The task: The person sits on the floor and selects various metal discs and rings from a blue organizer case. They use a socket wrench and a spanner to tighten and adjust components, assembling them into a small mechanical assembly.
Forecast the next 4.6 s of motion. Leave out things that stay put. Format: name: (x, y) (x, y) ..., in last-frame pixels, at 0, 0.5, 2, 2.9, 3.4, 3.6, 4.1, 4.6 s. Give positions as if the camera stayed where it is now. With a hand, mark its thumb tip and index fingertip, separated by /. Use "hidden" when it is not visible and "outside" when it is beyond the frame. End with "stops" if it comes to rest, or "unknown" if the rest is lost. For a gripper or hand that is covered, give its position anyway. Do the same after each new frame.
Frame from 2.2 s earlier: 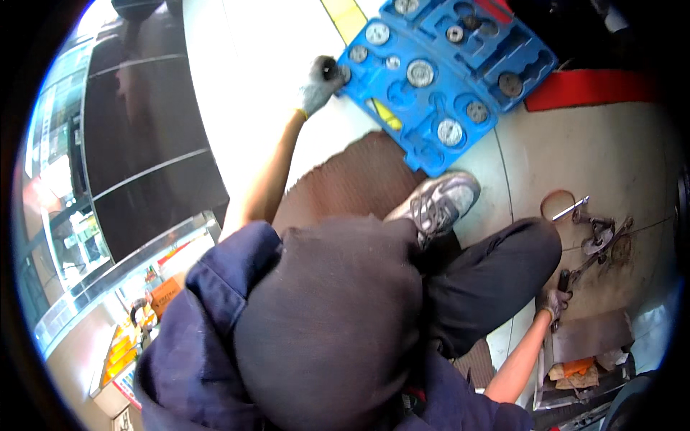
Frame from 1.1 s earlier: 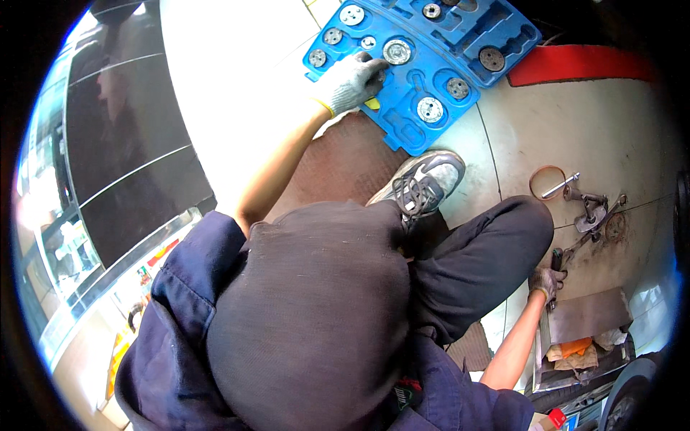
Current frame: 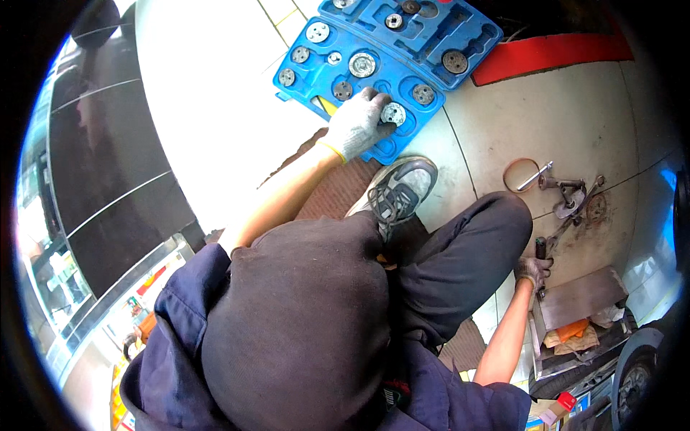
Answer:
blue plastic organizer case: (386, 52) (386, 52) (386, 52) (385, 49) (370, 33) (368, 29) (373, 37) (392, 58)
left hand: (391, 125)/(388, 95) (352, 72)/(364, 51) (337, 107)/(343, 80) (317, 72)/(308, 71) (312, 67)/(304, 69) (345, 107)/(337, 107) (407, 137)/(398, 131) (446, 173)/(438, 163)

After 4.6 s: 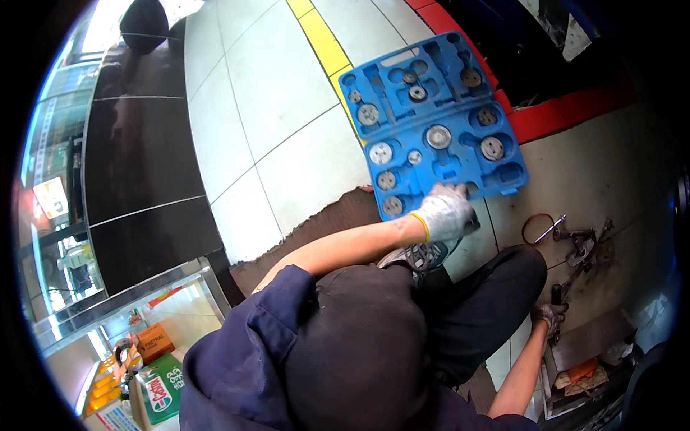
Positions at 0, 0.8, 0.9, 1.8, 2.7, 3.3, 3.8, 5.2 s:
blue plastic organizer case: (429, 121) (445, 157) (444, 157) (446, 157) (446, 157) (450, 153) (415, 137) (404, 125)
small dark metal adapter disc: hidden (368, 103) (360, 107) (381, 143) (369, 108) (360, 85) stops
threaded caliper wind-back tool: (579, 236) (579, 236) (579, 236) (579, 236) (579, 236) (579, 236) (579, 236) (435, 184)
flat metal plate with hole: (581, 253) (581, 253) (581, 253) (581, 253) (581, 253) (581, 253) (581, 253) (417, 178)
left hand: (471, 228)/(464, 219) (381, 103)/(379, 112) (368, 104)/(368, 110) (385, 145)/(385, 141) (424, 167)/(429, 149) (449, 243)/(483, 234) (390, 207)/(415, 204) (432, 206)/(425, 183)
right hand: (541, 305)/(567, 306) (537, 307)/(567, 306) (538, 308)/(567, 305) (541, 307)/(568, 307) (539, 306)/(569, 307) (539, 307)/(567, 305) (573, 294)/(581, 291) (445, 170)/(440, 176)

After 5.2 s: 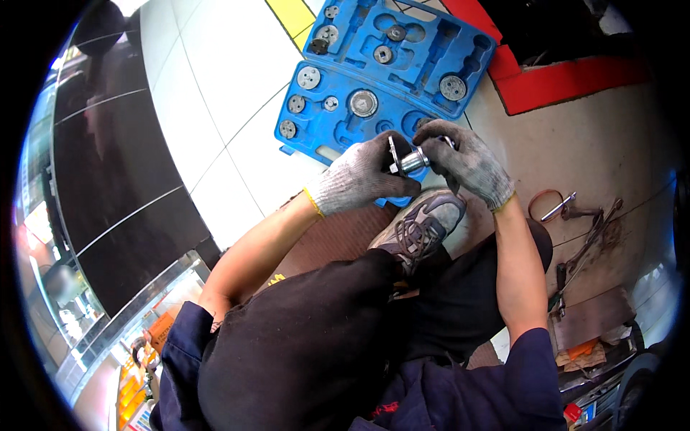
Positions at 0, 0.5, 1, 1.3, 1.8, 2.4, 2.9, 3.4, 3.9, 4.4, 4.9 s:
threaded caliper wind-back tool: (418, 158) (415, 147) (516, 82) (500, 95) (482, 107) (487, 106) (487, 101) (486, 100) (478, 94) (480, 91) (484, 88)
flat metal plate with hole: (395, 156) (383, 143) (350, 67) (361, 46) (370, 84) (370, 84) (370, 84) (370, 84) (370, 84) (378, 83) (387, 51)
silver disc with square socket: (383, 54) (383, 54) (383, 54) (383, 54) (384, 54) (364, 96) (347, 137) (372, 166) (401, 191) stops
left hand: (415, 188)/(406, 157) (390, 167)/(380, 145) (357, 59)/(353, 61) (369, 47)/(357, 39) (376, 56)/(387, 41) (323, 69)/(317, 68) (358, 147)/(349, 138) (380, 179)/(380, 154) (394, 189)/(399, 177) (377, 101)/(368, 74) (372, 68)/(379, 44)
right hand: (428, 145)/(423, 150) (440, 133)/(433, 131) (551, 98)/(541, 91) (543, 98)/(532, 94) (527, 97)/(514, 97) (525, 98)/(514, 96) (524, 95)/(513, 94) (525, 94)/(515, 94) (521, 91)/(510, 90) (521, 88)/(513, 86) (528, 85)/(519, 84)

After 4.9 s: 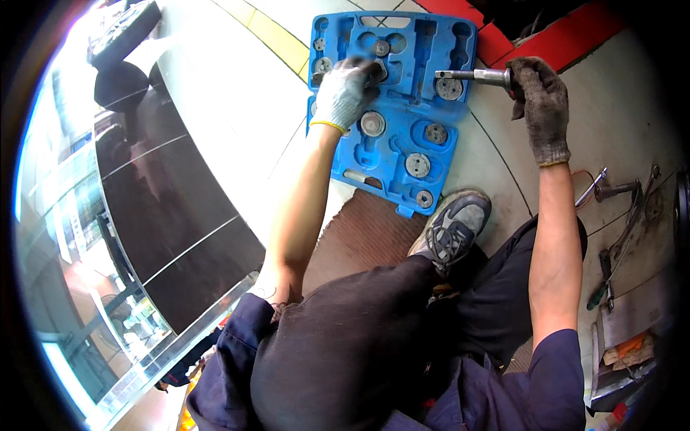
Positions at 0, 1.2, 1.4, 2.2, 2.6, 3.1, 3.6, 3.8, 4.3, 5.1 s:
threaded caliper wind-back tool: (485, 75) (486, 72) (484, 73) (484, 77) (484, 77) (490, 76) (521, 54) (521, 50) stops
small gray metal adapter disc: (382, 48) (382, 48) (382, 48) (382, 48) (379, 49) (396, 86) hidden hidden hidden (368, 105)
left hand: (371, 88)/(370, 63) (369, 74)/(377, 59) (385, 79)/(377, 58) (376, 64)/(352, 47) (386, 49)/(365, 48) (404, 81)/(400, 78) (433, 85)/(427, 59) (451, 70)/(449, 47) (452, 59)/(444, 48) (369, 109)/(366, 103)
right hand: (516, 62)/(509, 65) (520, 61)/(510, 61) (519, 61)/(508, 61) (515, 63)/(507, 66) (513, 63)/(504, 68) (522, 62)/(513, 67) (558, 60)/(550, 56) (564, 61)/(554, 59) (553, 57)/(542, 55) (549, 55)/(537, 54)

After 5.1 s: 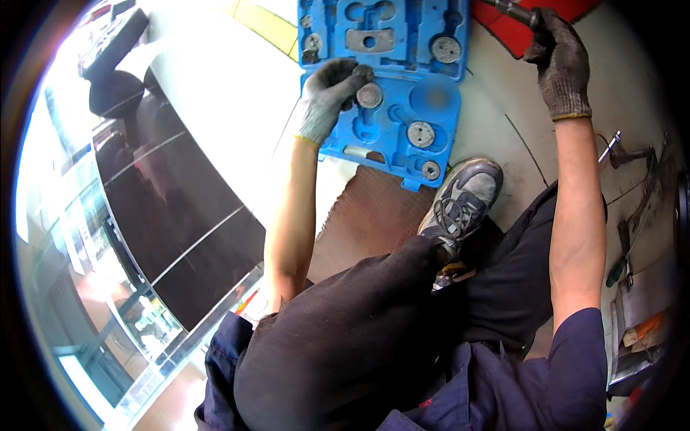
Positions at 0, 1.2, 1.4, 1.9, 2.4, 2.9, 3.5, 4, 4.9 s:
threaded caliper wind-back tool: (515, 11) (500, 17) (493, 20) (445, 113) (438, 144) (431, 144) (430, 156) (428, 157) (428, 162)
small gray metal adapter disc: (364, 73) (331, 111) (324, 110) stops
left hand: (366, 78)/(363, 73) (330, 111)/(331, 106) (320, 108)/(313, 99) (439, 134)/(439, 122) (438, 157)/(440, 144) (428, 152)/(432, 147) (441, 179)/(427, 150) (435, 172)/(422, 157) (438, 171)/(421, 149)
right hand: (551, 15)/(538, 14) (538, 20)/(525, 15) (530, 23)/(517, 19) (452, 86)/(452, 98) (433, 124)/(446, 134) (432, 130)/(435, 133) (435, 153)/(432, 143) (430, 148)/(426, 139) (424, 150)/(427, 144)

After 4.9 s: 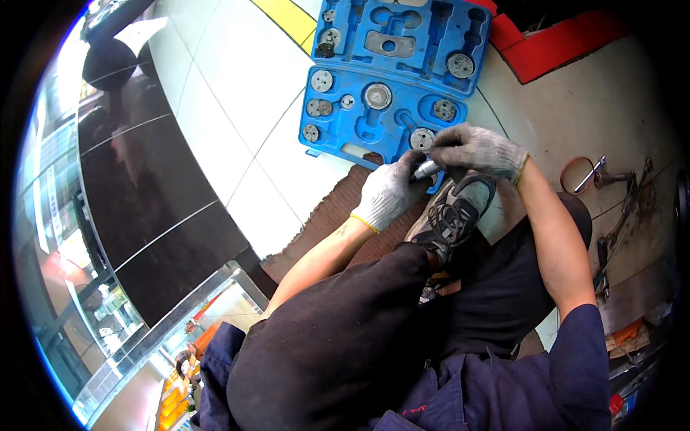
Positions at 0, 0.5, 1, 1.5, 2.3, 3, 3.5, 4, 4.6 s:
threaded caliper wind-back tool: (429, 167) (424, 171) (422, 170) (424, 167) (425, 161) (427, 158) (421, 168) (421, 152) (423, 167)
left hand: (436, 178)/(420, 156) (428, 183)/(415, 162) (423, 189)/(413, 166) (410, 171)/(410, 167) (411, 165)/(413, 162) (413, 164)/(411, 160) (422, 188)/(411, 158) (422, 180)/(406, 151) (414, 183)/(408, 171)
right hand: (433, 153)/(431, 149) (432, 155)/(426, 152) (427, 169)/(427, 157) (429, 170)/(423, 157) (429, 154)/(423, 148) (428, 153)/(421, 142) (427, 145)/(428, 160) (433, 127)/(425, 146) (428, 137)/(428, 147)

